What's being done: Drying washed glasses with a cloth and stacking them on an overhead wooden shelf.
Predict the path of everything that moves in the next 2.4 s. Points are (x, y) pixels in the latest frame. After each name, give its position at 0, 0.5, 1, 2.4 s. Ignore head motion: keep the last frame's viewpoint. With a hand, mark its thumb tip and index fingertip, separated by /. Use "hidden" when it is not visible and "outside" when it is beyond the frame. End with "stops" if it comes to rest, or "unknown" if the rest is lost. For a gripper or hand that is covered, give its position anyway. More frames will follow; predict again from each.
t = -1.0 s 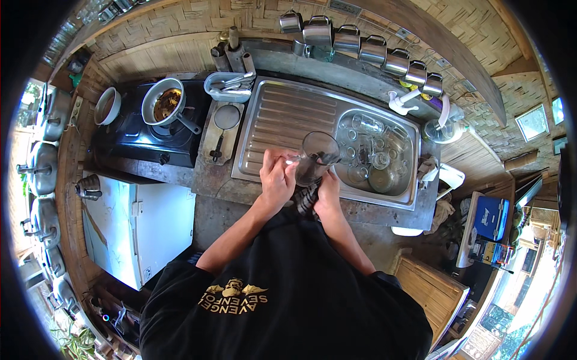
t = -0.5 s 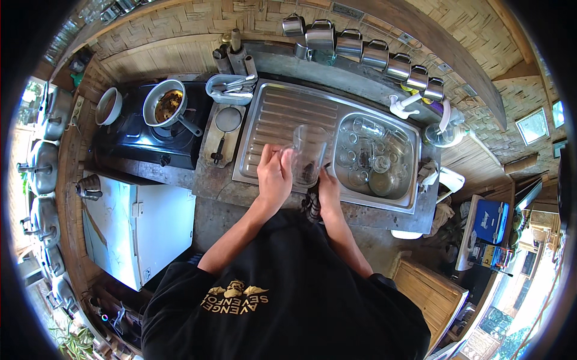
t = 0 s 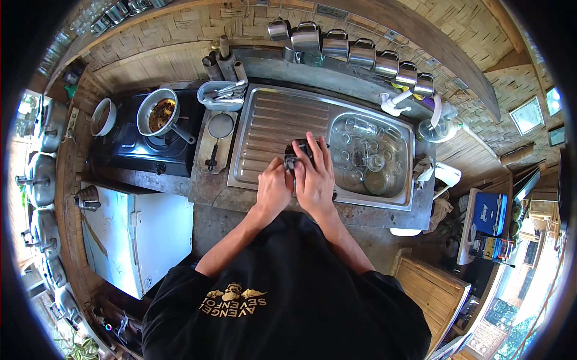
clear glass mug: (294, 175) (300, 191) (295, 190) (241, 101)
dark striped cloth: (300, 152) (300, 157) (310, 161) (230, 195)
left hand: (292, 168)/(291, 173) (294, 171)/(284, 182) (276, 163)/(287, 181) (204, 106)/(233, 118)
right hand: (297, 164)/(296, 145) (294, 154)/(309, 164) (315, 148)/(310, 163) (223, 129)/(269, 94)

